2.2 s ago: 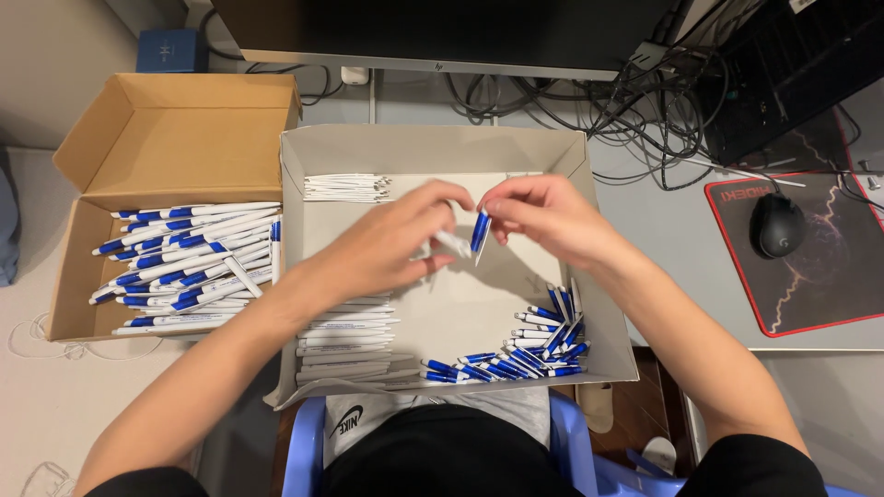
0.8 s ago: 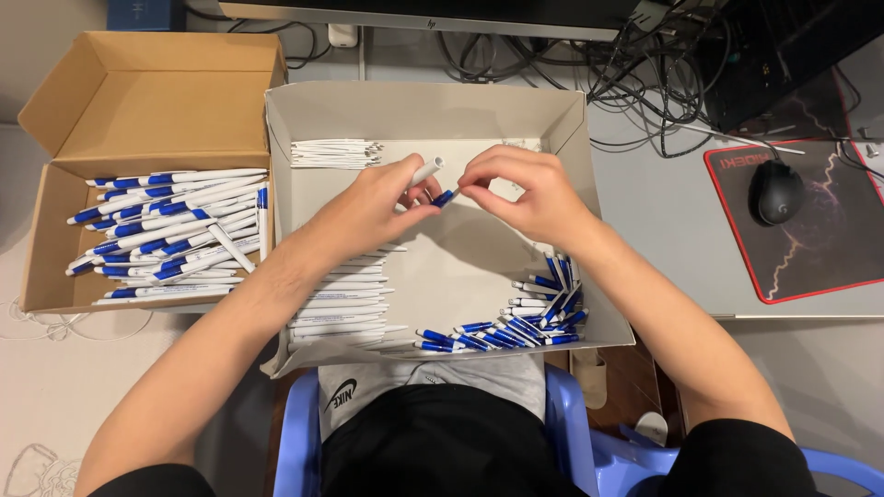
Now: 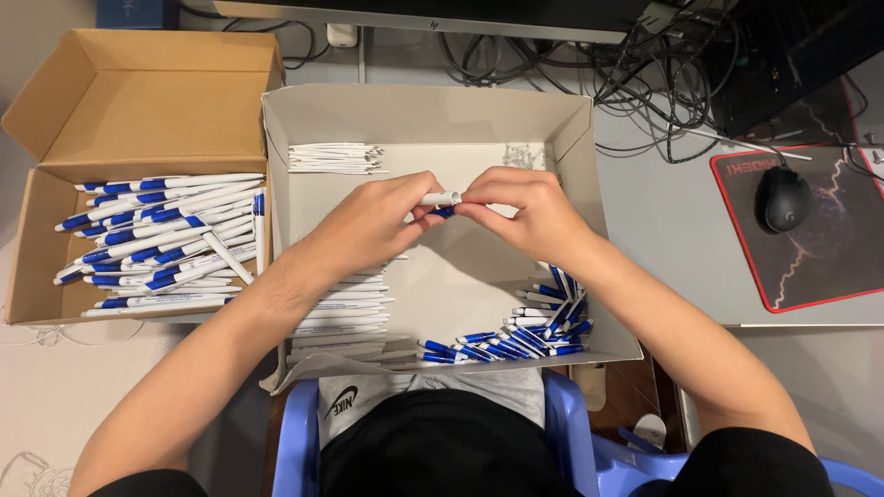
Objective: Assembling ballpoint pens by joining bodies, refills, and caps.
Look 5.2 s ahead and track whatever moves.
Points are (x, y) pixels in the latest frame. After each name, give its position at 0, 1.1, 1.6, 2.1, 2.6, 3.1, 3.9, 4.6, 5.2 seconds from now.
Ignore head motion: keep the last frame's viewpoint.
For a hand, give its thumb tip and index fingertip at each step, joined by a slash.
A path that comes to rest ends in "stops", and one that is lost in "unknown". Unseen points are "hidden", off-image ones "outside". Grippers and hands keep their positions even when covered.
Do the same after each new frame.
white pen barrel: (432, 200) (423, 189) (420, 183) (418, 203) (417, 210) (423, 226) (428, 234) (438, 243) (444, 246)
blue pen cap with white clip: (445, 211) (450, 214) (460, 198) (506, 177) (502, 185) (483, 211) (479, 224) (473, 240) (470, 246)
left hand: (436, 223)/(425, 215) (443, 223)/(419, 215) (452, 219)/(416, 211) (425, 225)/(409, 220) (414, 222)/(424, 210) (417, 236)/(432, 228) (419, 242)/(429, 240) (429, 246)/(454, 231) (444, 250)/(448, 243)
right hand: (463, 203)/(458, 209) (462, 212)/(451, 210) (463, 203)/(462, 193) (503, 179)/(489, 172) (502, 188)/(476, 169) (486, 215)/(469, 206) (483, 229)/(467, 221) (474, 245)/(473, 245) (472, 251)/(487, 263)

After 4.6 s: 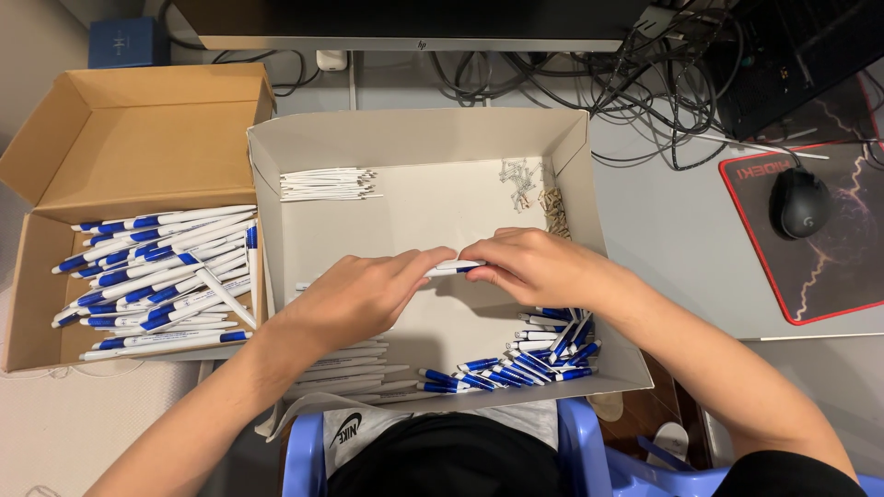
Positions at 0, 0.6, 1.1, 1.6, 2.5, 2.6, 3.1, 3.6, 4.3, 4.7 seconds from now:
left hand: (421, 276)/(447, 259) (437, 280)/(443, 271) (427, 276)/(432, 266) (428, 275)/(458, 254) (431, 277)/(446, 266) (431, 274)/(443, 267) (435, 285)/(436, 272) (419, 263)/(436, 257) (428, 268)/(425, 281) (432, 285)/(441, 263)
right hand: (470, 272)/(468, 272) (466, 280)/(484, 290) (473, 275)/(469, 265) (469, 267)/(469, 266) (465, 280)/(462, 260) (473, 279)/(463, 257) (471, 271)/(474, 280) (471, 270)/(463, 259) (475, 274)/(463, 260) (472, 271)/(481, 278)

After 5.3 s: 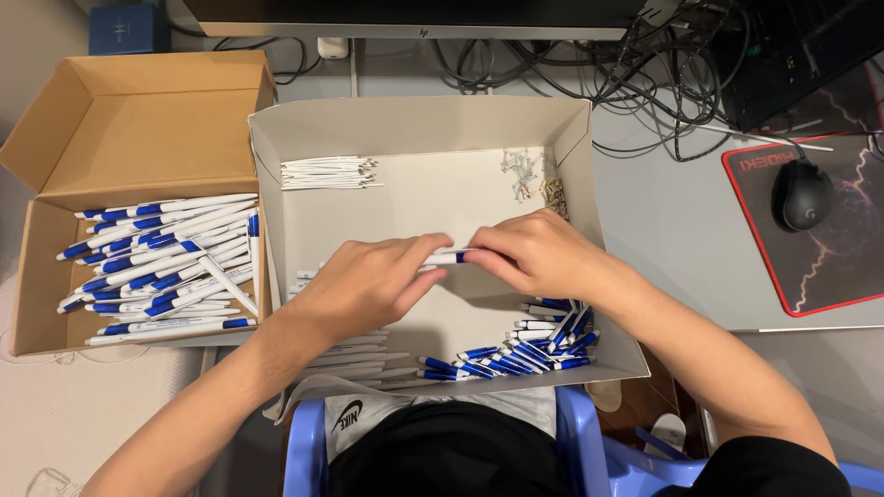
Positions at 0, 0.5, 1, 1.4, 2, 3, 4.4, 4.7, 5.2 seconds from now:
left hand: (434, 270)/(442, 250) (424, 256)/(445, 240) (426, 265)/(447, 253) (374, 216)/(374, 209) (150, 247)/(140, 246) (357, 210)/(355, 205) (348, 205)/(355, 198) (369, 199)/(366, 199) (404, 213)/(413, 211)
right hand: (471, 251)/(483, 262) (472, 246)/(467, 243) (472, 263)/(507, 268) (489, 221)/(490, 244) (502, 250)/(526, 262) (520, 240)/(519, 214) (518, 243)/(514, 238) (516, 233)/(518, 238) (490, 223)/(485, 219)

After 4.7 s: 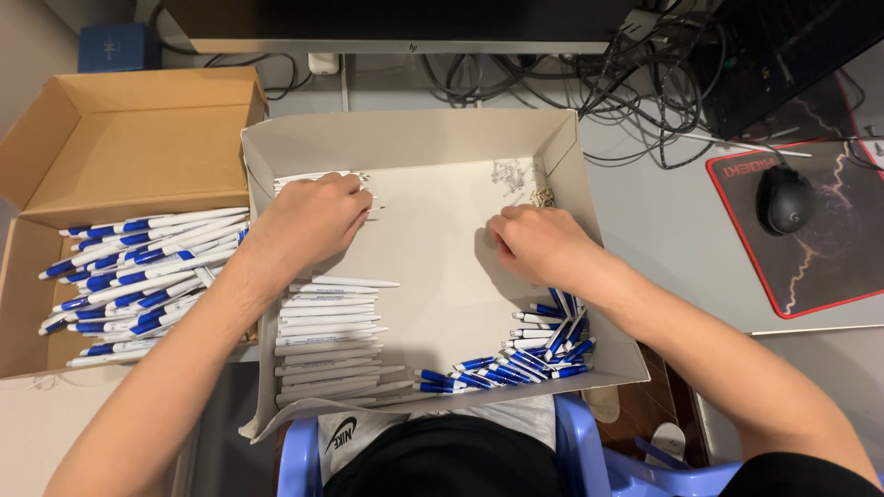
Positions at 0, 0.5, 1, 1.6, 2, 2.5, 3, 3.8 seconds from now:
thin white ink refill: hidden (404, 216) (429, 254) (433, 257) (438, 262) (428, 260) (419, 258) (435, 244)
small metal spring: hidden (471, 229) (452, 249) (451, 254) (450, 259) (450, 265) (442, 255) (454, 244)
left hand: (359, 212)/(356, 212) (394, 224)/(403, 223) (420, 261)/(419, 270) (423, 262)/(419, 274) (428, 269)/(425, 278) (438, 265)/(438, 275) (429, 263)/(423, 271) (420, 253)/(448, 227)
right hand: (507, 243)/(509, 248) (480, 233)/(475, 229) (464, 253)/(464, 249) (461, 259)/(462, 258) (459, 261)/(456, 262) (455, 273)/(449, 268) (456, 260)/(440, 258) (456, 249)/(458, 247)

